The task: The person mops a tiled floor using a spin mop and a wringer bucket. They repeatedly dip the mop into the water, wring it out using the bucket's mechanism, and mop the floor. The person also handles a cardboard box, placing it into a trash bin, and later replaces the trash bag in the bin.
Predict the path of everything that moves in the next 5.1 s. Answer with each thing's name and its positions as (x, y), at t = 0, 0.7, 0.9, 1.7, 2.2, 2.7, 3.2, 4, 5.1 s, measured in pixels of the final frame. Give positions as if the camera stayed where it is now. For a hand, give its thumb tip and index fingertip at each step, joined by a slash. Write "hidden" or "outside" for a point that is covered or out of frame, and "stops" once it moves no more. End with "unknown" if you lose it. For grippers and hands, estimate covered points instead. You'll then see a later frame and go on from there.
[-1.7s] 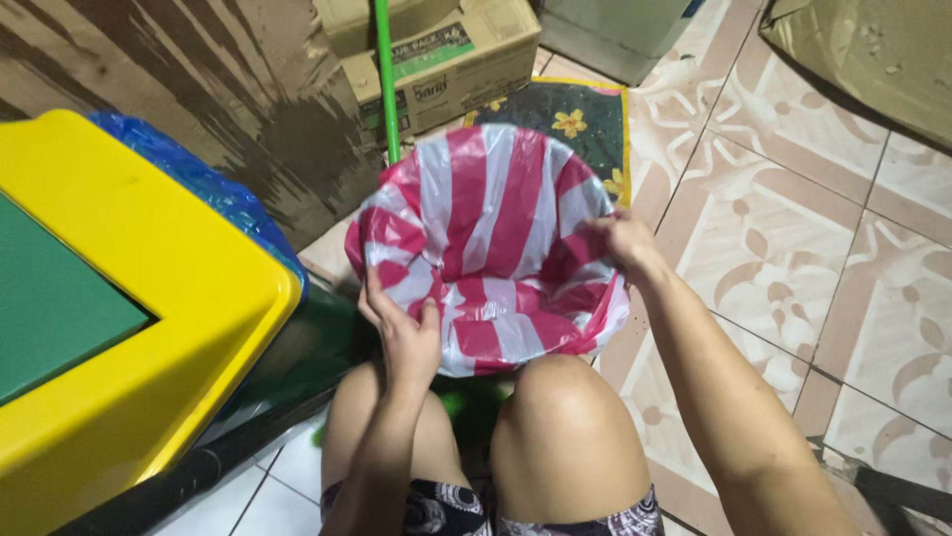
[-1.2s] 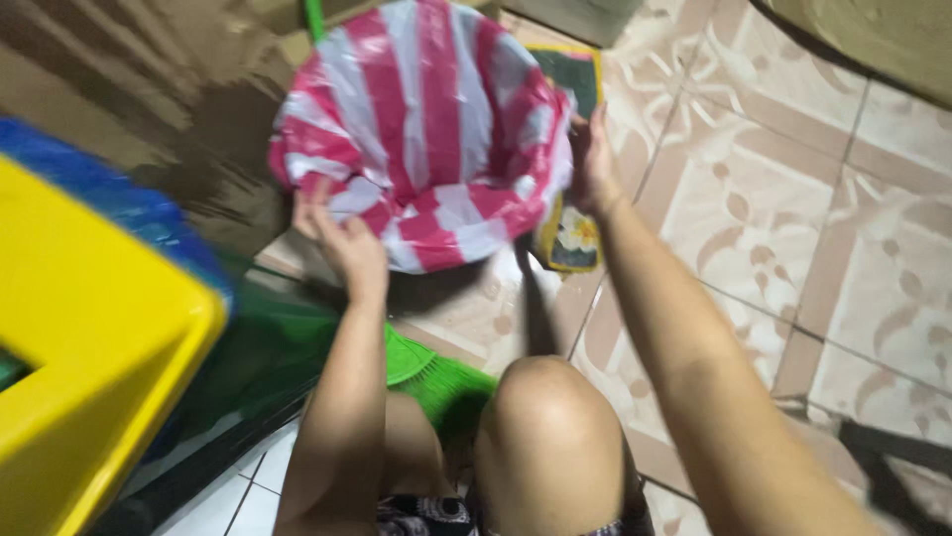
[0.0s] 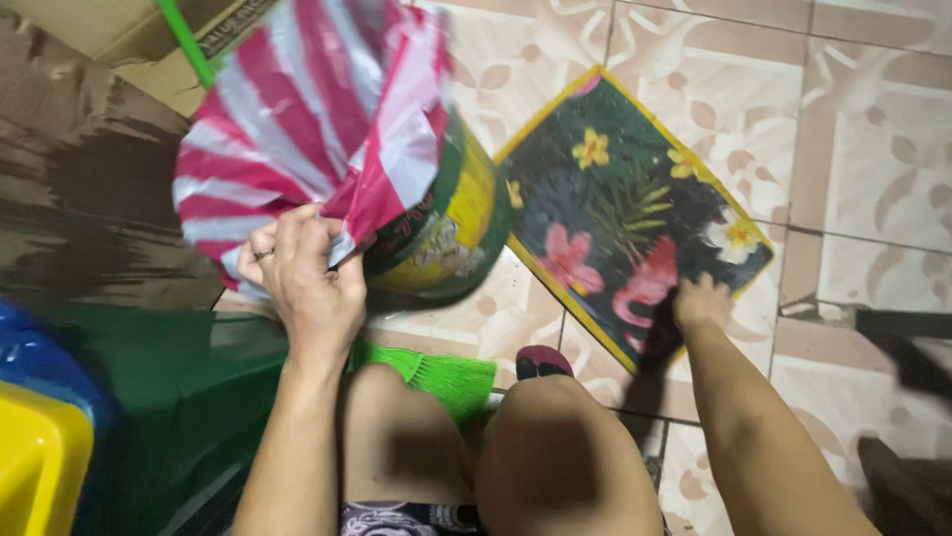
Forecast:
green bucket bin with striped liner: (350, 164) (328, 149) (331, 152) (329, 147) (325, 139) (369, 130) stops
floral flamingo mat: (632, 216) (640, 258) (641, 271) (646, 293) (627, 283) stops
green broom: (424, 375) (424, 375) (424, 375) (424, 375) (424, 375) (424, 375) (383, 361) (74, 304) hidden
left hand: (353, 241)/(346, 228) (370, 275)/(374, 266) (385, 279)/(388, 272) (414, 260)/(400, 235) (398, 256)/(370, 246) (304, 286)/(276, 276) (357, 304)/(346, 299) outside unknown
right hand: (659, 288)/(662, 281) (573, 328)/(554, 314) (580, 356)/(567, 333) (538, 268)/(548, 258) (426, 189)/(474, 109) (502, 173)/(499, 166) (405, 335)/(402, 312) (111, 337)/(158, 243) unknown

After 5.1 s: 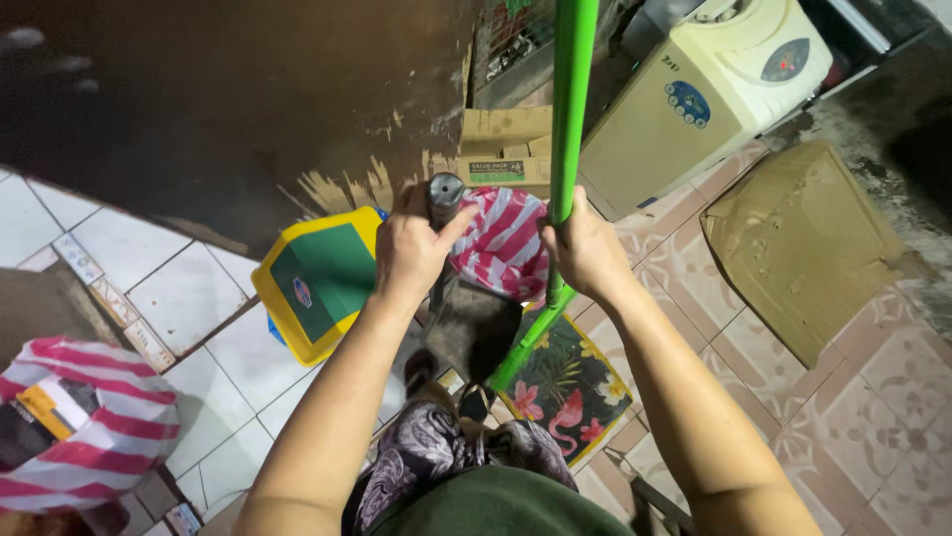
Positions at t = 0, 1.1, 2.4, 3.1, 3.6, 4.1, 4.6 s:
green broom: (561, 223) (448, 104) (442, 280) hidden hidden hidden hidden
black long-handled dustpan: (464, 305) (439, 168) (396, 280) hidden hidden hidden hidden
red and white striped trash bag: (89, 424) (89, 424) (89, 424) (89, 424) (79, 405) (113, 397) (54, 490)
cardboard keyboard box: (42, 417) (42, 417) (42, 417) (42, 417) (42, 417) (22, 411) outside
left hand: (471, 213)/(441, 196) (457, 164)/(435, 129) (259, 531)/(254, 533) outside outside outside outside
right hand: (545, 229)/(561, 202) (452, 178)/(474, 144) (247, 449)/(246, 438) (106, 461)/(121, 437) (48, 366)/(68, 350) (36, 362)/(41, 365) outside

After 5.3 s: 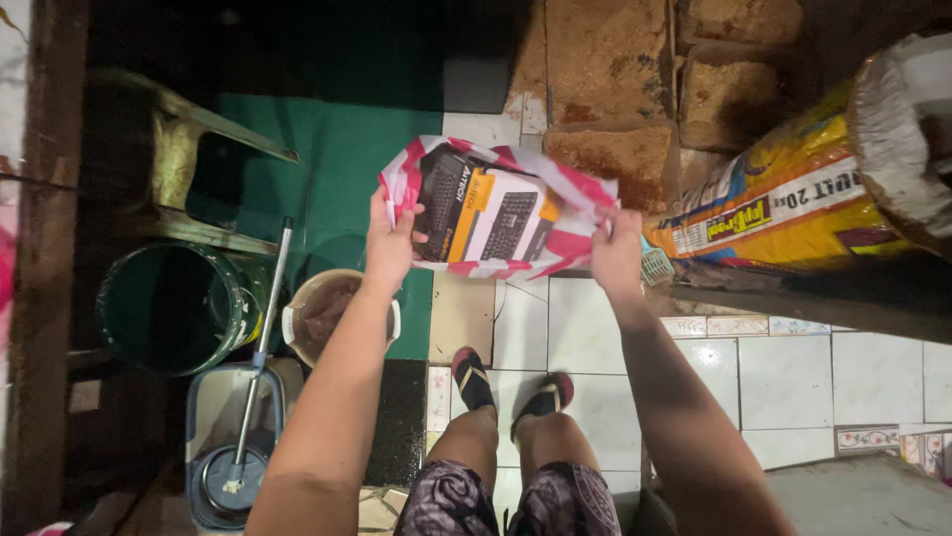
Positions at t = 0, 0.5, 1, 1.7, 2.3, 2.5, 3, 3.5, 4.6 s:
red and white striped trash bag: (498, 208) (505, 202) (504, 211) (498, 210) (482, 211) (479, 208) (492, 205) (472, 199) (468, 210)
left hand: (410, 213)/(393, 186) (422, 206)/(402, 185) (420, 215)/(386, 190) (412, 237)/(399, 222) (404, 222)/(399, 206) (401, 221)/(396, 207) (470, 218)/(428, 194) (375, 207)/(384, 196) (396, 205)/(394, 203)
right hand: (600, 229)/(598, 212) (492, 221)/(492, 195) (484, 228)/(480, 195) (491, 237)/(479, 208) (481, 252)/(469, 235) (508, 254)/(504, 246) (534, 211)/(576, 190) (566, 174)/(547, 170) (545, 193)/(543, 193)

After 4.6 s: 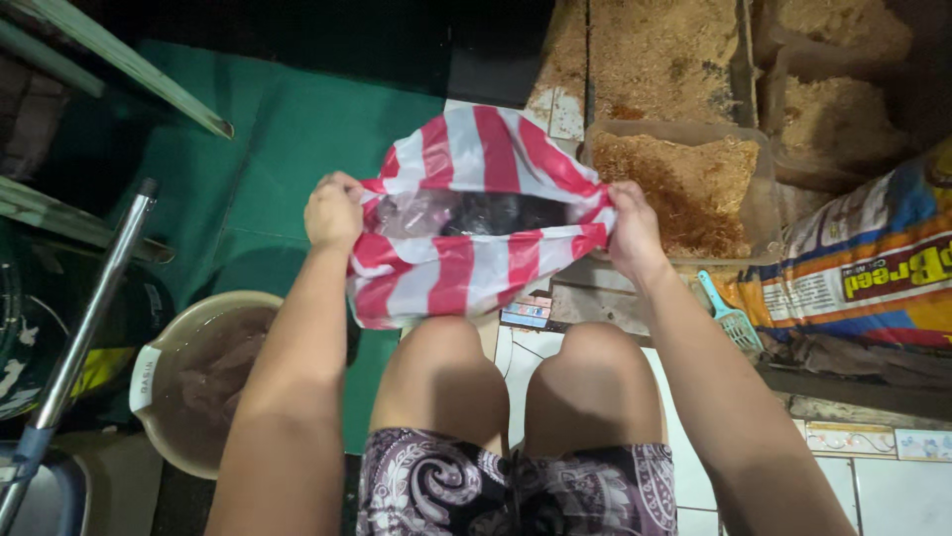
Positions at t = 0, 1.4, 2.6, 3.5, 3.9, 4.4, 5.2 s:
red and white striped trash bag: (476, 216) (464, 215) (458, 153) stops
teal litter scoop: (730, 314) (730, 314) (730, 314) (722, 320) (728, 320) (721, 260) (733, 299)
clear litter tray with sawdust: (681, 194) (681, 194) (681, 194) (681, 194) (667, 211) (651, 249) (690, 276)
left hand: (358, 189)/(355, 187) (365, 186)/(369, 182) (482, 181)/(462, 139) (591, 250)/(589, 254) (553, 286)/(545, 290) (544, 311)/(533, 285) (554, 308)/(540, 272)
right hand: (612, 190)/(609, 189) (577, 145)/(562, 144) (635, 241)/(639, 232) (664, 312)/(682, 316) (718, 346)/(740, 341) (717, 281)/(717, 287) (738, 320)/(749, 328)

